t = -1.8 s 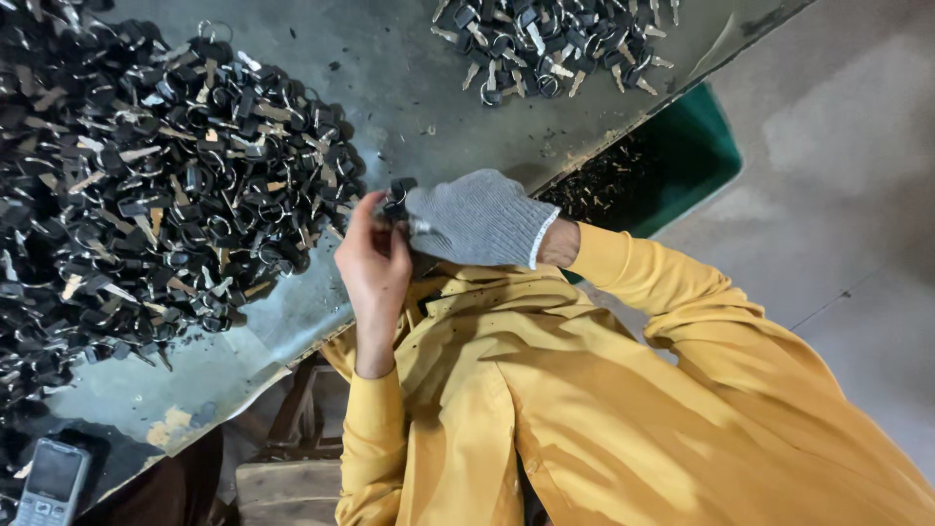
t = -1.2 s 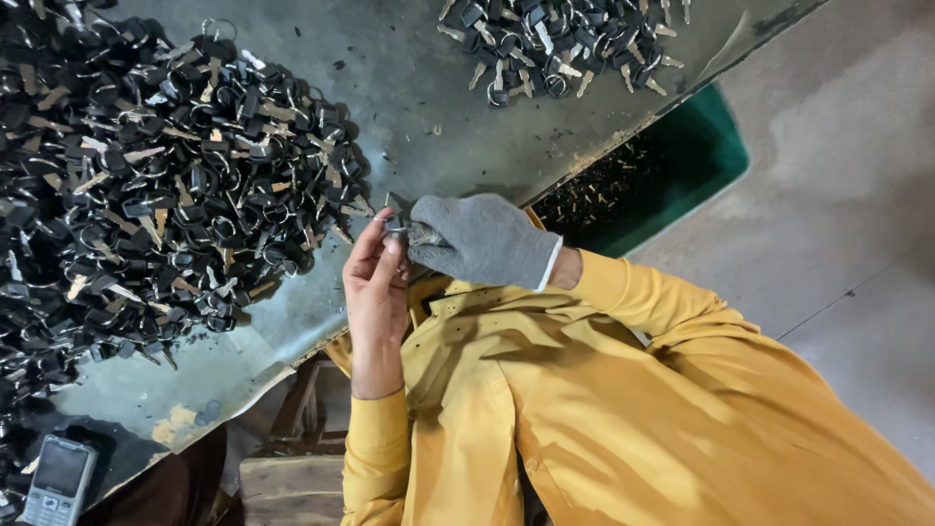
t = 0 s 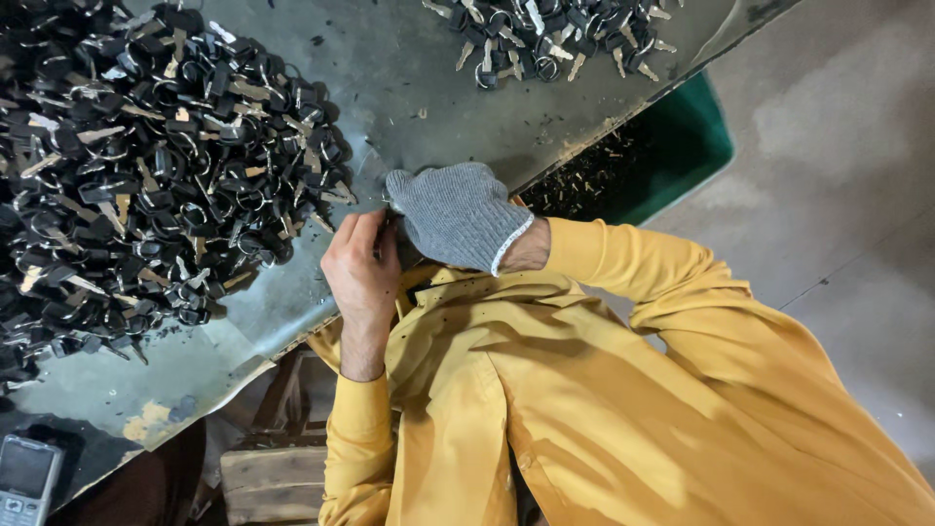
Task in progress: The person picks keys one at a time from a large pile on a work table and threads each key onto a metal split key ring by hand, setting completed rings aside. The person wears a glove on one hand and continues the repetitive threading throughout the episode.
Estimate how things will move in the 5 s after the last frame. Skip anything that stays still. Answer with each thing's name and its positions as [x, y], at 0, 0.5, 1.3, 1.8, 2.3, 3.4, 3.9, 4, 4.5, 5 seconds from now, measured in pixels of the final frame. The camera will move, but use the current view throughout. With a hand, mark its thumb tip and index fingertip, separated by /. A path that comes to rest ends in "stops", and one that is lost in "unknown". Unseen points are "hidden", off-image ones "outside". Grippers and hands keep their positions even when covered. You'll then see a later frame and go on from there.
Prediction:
pair of black-headed keys on a ring: [389, 222] [379, 203] [395, 103] stops
pair of black-headed keys on a ring: hidden hidden [354, 207] [368, 194] [362, 192] [371, 191] [388, 190] [388, 191] [384, 203] [381, 197]
small metal tool with a wrapped handle: hidden [406, 219] [402, 185] [392, 204] [391, 206] [392, 220] [414, 196] [414, 203] [402, 211] [400, 212]
left hand: [384, 228]/[382, 209] [390, 212]/[373, 191] [363, 204]/[348, 203] [368, 219]/[356, 206] [361, 218]/[349, 208] [369, 224]/[360, 202] [383, 195]/[377, 176] [387, 200]/[375, 199] [377, 223]/[372, 208] [376, 222]/[368, 201]
right hand: [403, 229]/[409, 204] [410, 235]/[425, 209] [398, 211]/[390, 169] [398, 227]/[396, 192] [394, 229]/[396, 198] [389, 230]/[404, 205] [407, 212]/[417, 184] [411, 215]/[424, 190] [401, 227]/[416, 200] [394, 230]/[405, 203]

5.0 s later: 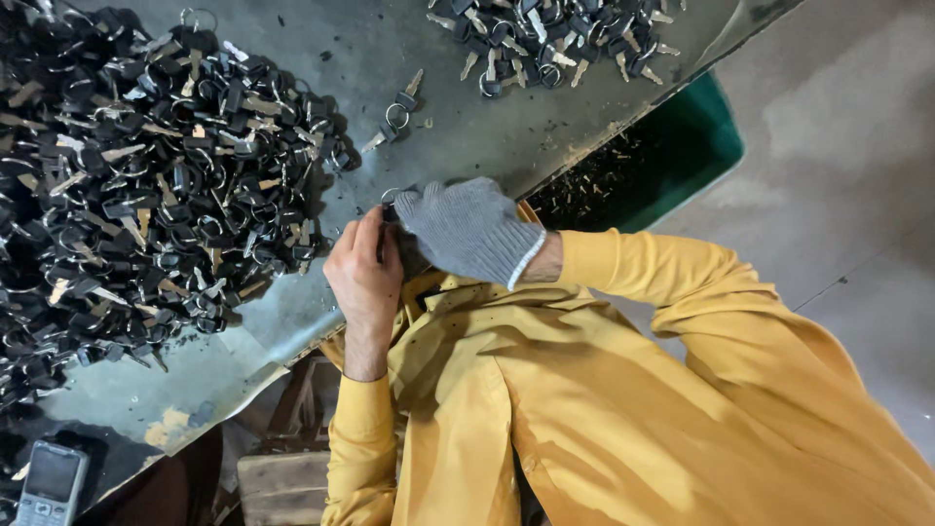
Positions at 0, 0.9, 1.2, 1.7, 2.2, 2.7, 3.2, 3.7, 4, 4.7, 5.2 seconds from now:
pair of black-headed keys on a ring: [390, 205] [376, 214] [406, 143] hidden hidden hidden hidden hidden hidden hidden hidden
pair of black-headed keys on a ring: hidden hidden hidden [372, 259] [384, 203] [389, 211] [378, 210] [369, 214] [378, 215] [379, 216] [369, 214]
small metal tool with a wrapped handle: [409, 220] [406, 223] [434, 139] [439, 68] [403, 194] [404, 226] [421, 218] [406, 232] [398, 238] [395, 232] [392, 232]
left hand: [385, 230]/[377, 209] [380, 228]/[361, 199] [385, 249]/[383, 216] [365, 267]/[356, 241] [384, 215]/[372, 213] [383, 231]/[375, 222] [374, 231]/[363, 222] [373, 244]/[363, 235] stops
right hand: [403, 237]/[413, 210] [397, 237]/[411, 212] [418, 152]/[432, 120] [424, 89]/[439, 42] [408, 230]/[413, 191] [411, 250]/[419, 220] [420, 231]/[436, 209] [407, 256]/[422, 233] [406, 253]/[420, 230] [402, 248]/[414, 226] [402, 246]/[414, 224]

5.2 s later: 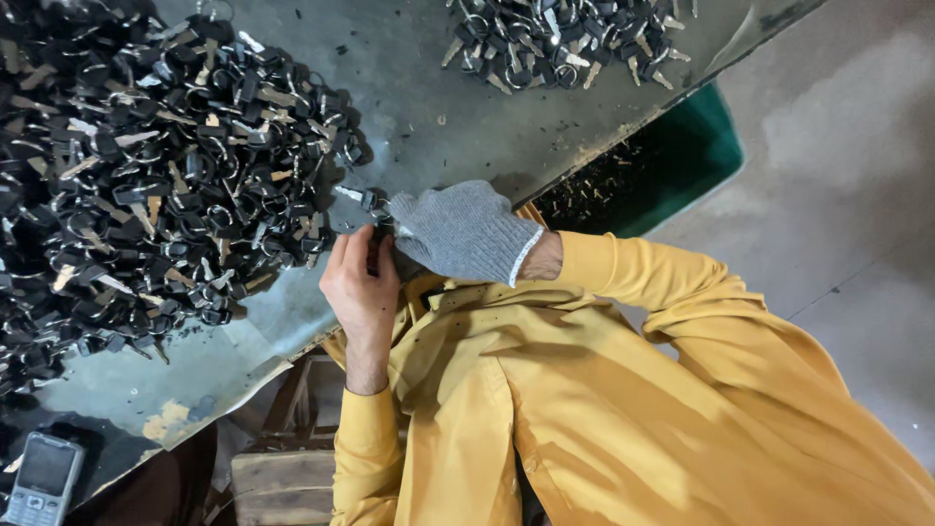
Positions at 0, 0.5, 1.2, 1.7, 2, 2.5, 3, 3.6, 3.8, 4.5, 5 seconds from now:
pair of black-headed keys on a ring: [375, 210] [381, 211] [374, 204] [366, 216] [369, 213] [373, 214] [384, 219] [401, 152] [407, 127] [432, 22] [432, 22]
pair of black-headed keys on a ring: hidden hidden hidden hidden hidden hidden hidden hidden [313, 223] [380, 207] [373, 211]
left hand: [383, 237]/[371, 227] [384, 240]/[373, 223] [377, 250]/[373, 216] [383, 240]/[368, 218] [383, 244]/[377, 220] [362, 247]/[360, 208] [381, 235]/[371, 221] [359, 256]/[359, 229] [315, 263]/[315, 224] [381, 231]/[364, 226] [374, 239]/[368, 230]
right hand: [408, 243]/[421, 221] [414, 247]/[426, 225] [389, 250]/[406, 241] [417, 251]/[430, 224] [404, 247]/[412, 219] [402, 254]/[406, 223] unknown

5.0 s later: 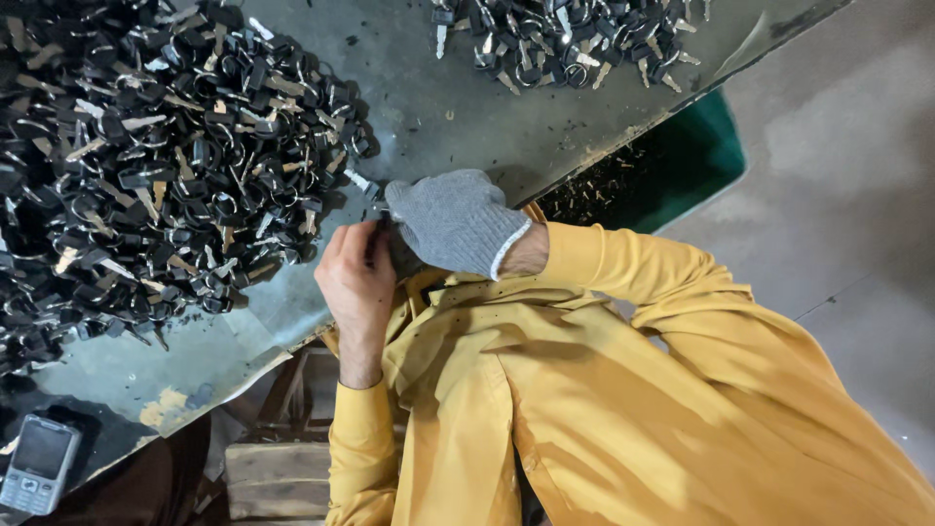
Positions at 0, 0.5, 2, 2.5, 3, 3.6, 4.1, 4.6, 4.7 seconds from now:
pair of black-headed keys on a ring: [377, 205] [374, 207] [379, 210] [390, 206] [388, 208] [386, 222] [392, 202] [386, 192] [386, 193]
small metal tool with a wrapped handle: hidden hidden hidden [413, 221] hidden hidden [416, 200] [416, 210] [412, 209]
left hand: [377, 232]/[371, 223] [372, 234]/[365, 221] [382, 236]/[375, 221] [385, 238]/[377, 225] [387, 249]/[381, 226] [384, 244]/[380, 228] [389, 235]/[383, 214] [386, 218]/[375, 208] [385, 223]/[374, 211]

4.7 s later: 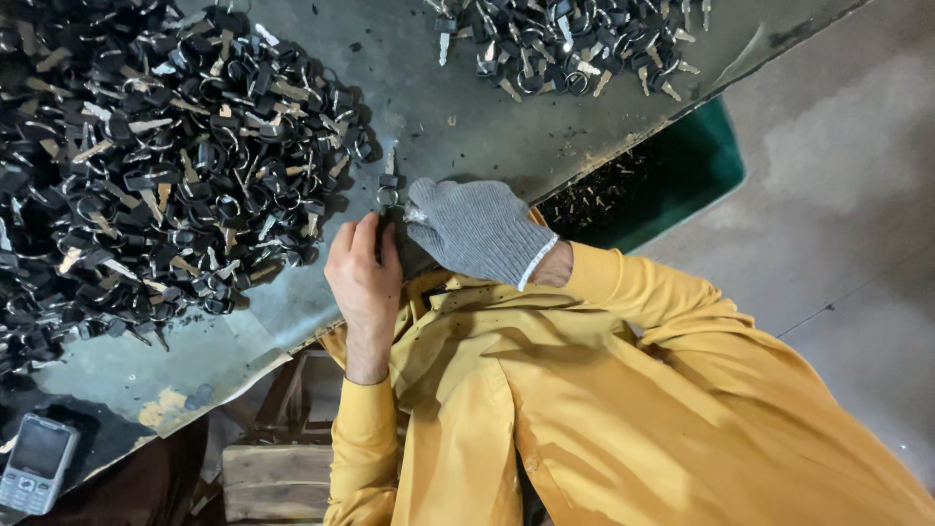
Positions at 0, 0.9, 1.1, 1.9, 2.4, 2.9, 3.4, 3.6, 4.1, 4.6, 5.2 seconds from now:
pair of black-headed keys on a ring: [387, 197] [381, 201] [380, 197] [402, 178] hidden hidden hidden hidden hidden hidden hidden
pair of black-headed keys on a ring: hidden hidden hidden hidden hidden hidden hidden hidden hidden [373, 200] [405, 215]
small metal tool with a wrapped handle: [413, 213] hidden hidden [435, 181] [480, 83] [230, 14] [262, 129] [266, 145] [267, 135] [444, 146] [440, 205]
large pile of black-headed keys: [164, 162] [164, 162] [164, 162] [164, 162] [114, 158] [38, 158] outside outside [18, 186] [154, 185] [154, 185]
left hand: [386, 227]/[376, 215] [386, 229]/[374, 200] [384, 229]/[384, 194] [404, 229]/[393, 194] [375, 150]/[333, 97] [378, 223]/[337, 186] [401, 251]/[280, 204] [399, 240]/[269, 194] [387, 255]/[284, 203] [376, 231]/[380, 196] [415, 213]/[399, 223]
right hand: [416, 231]/[425, 207] [405, 241]/[413, 219] [407, 240]/[414, 219] [421, 192]/[433, 165] [466, 107]/[487, 67] [255, 65]/[233, 15] [279, 153]/[251, 118] [286, 170]/[258, 139] [278, 148]/[243, 114] [443, 173]/[432, 125] [428, 242]/[424, 190]

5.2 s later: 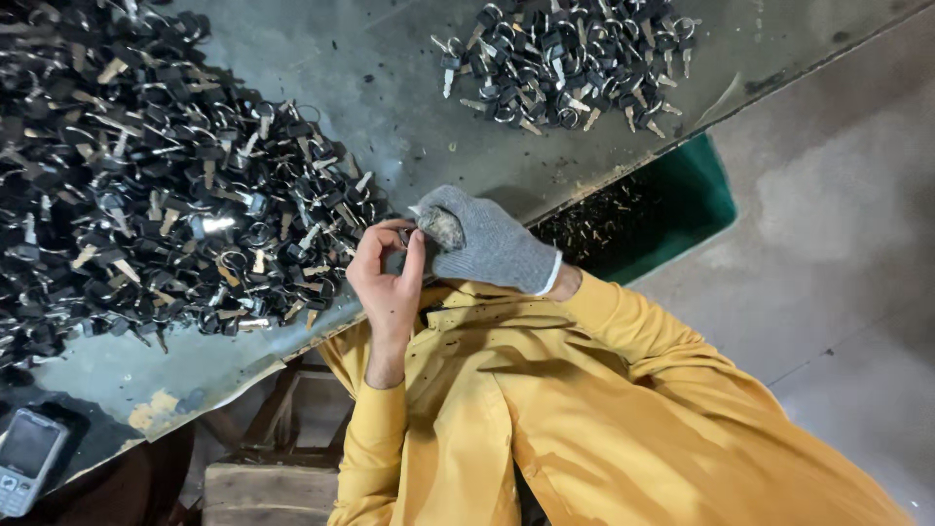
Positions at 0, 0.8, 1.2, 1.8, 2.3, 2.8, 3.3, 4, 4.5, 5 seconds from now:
pair of black-headed keys on a ring: [405, 234] [425, 212] [424, 218] [417, 210] [417, 217] [417, 214] [421, 225] [411, 213] [422, 228] [420, 236]
small metal tool with a wrapped handle: [438, 225] [438, 226] [439, 228] [442, 232] [444, 235] [437, 225] hidden hidden [446, 242] [461, 199]
left hand: [414, 232]/[399, 241] [417, 242]/[414, 226] [414, 244]/[412, 231] [414, 242]/[409, 224] [414, 240]/[408, 231] [416, 243]/[410, 229] [417, 251]/[413, 233] [414, 247]/[416, 212] stops
right hand: [425, 260]/[424, 210] [430, 238]/[434, 217] [432, 246]/[447, 228] [438, 243]/[454, 224] [443, 245]/[456, 222] [438, 239]/[451, 216] [433, 243]/[449, 224] [434, 254]/[447, 232] [431, 256]/[454, 235] [447, 233]/[442, 187]

